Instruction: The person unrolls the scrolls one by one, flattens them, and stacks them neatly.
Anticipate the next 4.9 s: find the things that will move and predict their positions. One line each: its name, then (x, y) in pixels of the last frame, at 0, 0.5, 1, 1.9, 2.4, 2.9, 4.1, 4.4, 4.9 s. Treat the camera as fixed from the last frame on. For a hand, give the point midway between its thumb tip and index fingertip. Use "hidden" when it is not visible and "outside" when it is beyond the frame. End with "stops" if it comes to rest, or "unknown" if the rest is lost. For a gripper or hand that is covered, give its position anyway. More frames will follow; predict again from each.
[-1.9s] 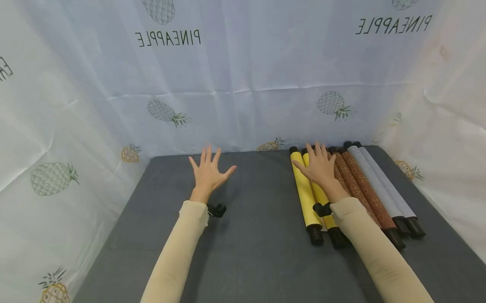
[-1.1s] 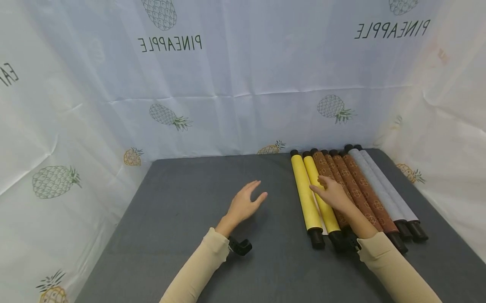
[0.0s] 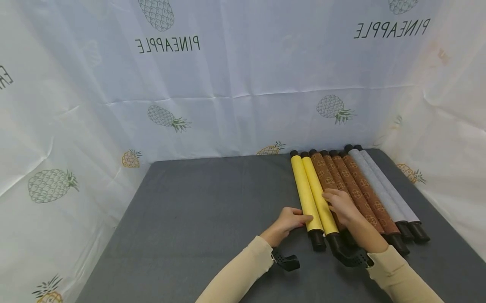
yellow scroll: (311, 195) (310, 195) (307, 196) (291, 197) (280, 197) (263, 198) (256, 199) stops
left hand: (312, 219) (312, 218) (306, 219) (286, 221) (275, 221) (258, 222) (245, 218) (242, 215) (242, 215)
right hand: (327, 193) (325, 195) (324, 199) (304, 210) (290, 211) (274, 211) stops

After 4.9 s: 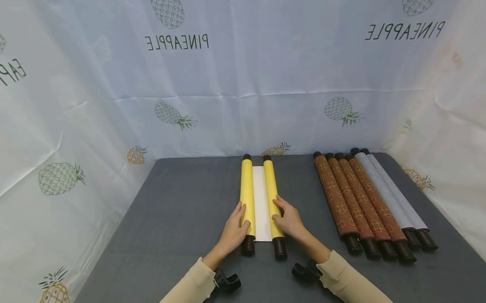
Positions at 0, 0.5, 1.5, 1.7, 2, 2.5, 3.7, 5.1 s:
left hand: (246, 215) (244, 217) (239, 215) (238, 215) (237, 215) (235, 213) (225, 214) (218, 212)
right hand: (275, 210) (278, 214) (288, 215) (288, 216) (290, 215) (290, 214) (296, 216) (304, 215)

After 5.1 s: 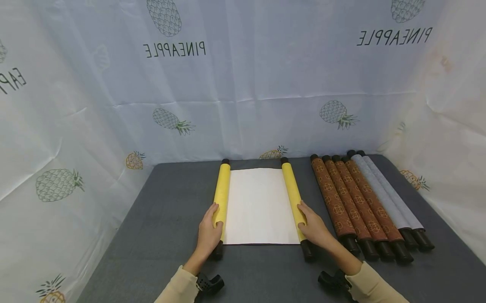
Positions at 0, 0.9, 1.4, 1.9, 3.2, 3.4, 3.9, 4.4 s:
left hand: (217, 215) (215, 217) (213, 218) (209, 217) (203, 215) (203, 215) (202, 216) (197, 216)
right hand: (302, 217) (304, 218) (305, 220) (308, 219) (313, 218) stops

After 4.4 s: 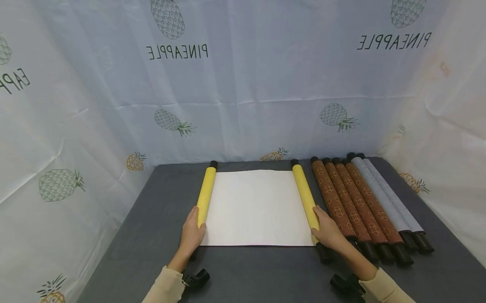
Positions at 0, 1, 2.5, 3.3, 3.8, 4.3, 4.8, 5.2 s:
yellow scroll: (256, 205) (254, 204) (252, 204) (251, 205) (251, 205) (251, 205) (240, 205) (238, 204)
left hand: (198, 217) (191, 216) (184, 217) (180, 219) (179, 219) (178, 220) (164, 220) (161, 220)

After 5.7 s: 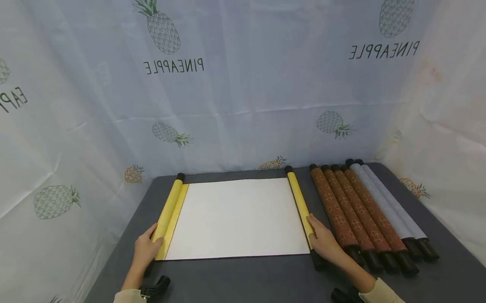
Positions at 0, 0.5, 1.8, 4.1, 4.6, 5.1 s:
right hand: (311, 228) (309, 233) (317, 231) (363, 212) (355, 210) (360, 213)

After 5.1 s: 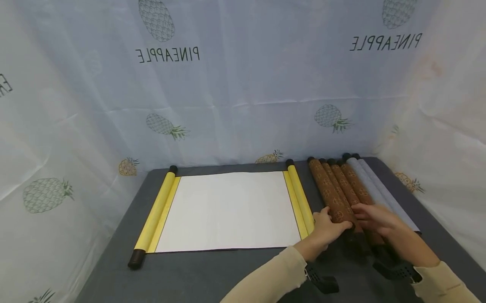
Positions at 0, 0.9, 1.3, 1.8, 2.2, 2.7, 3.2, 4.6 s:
brown patterned scroll: (337, 198) (326, 197) (320, 188) (294, 178) (281, 171) (277, 171) (276, 173) (271, 173)
left hand: (344, 218) (329, 218) (317, 211) (289, 204) (273, 196) (269, 195) (263, 195) (254, 192)
right hand: (356, 208) (340, 212) (336, 207) (307, 199) (292, 194) (290, 191) (288, 188) (295, 186)

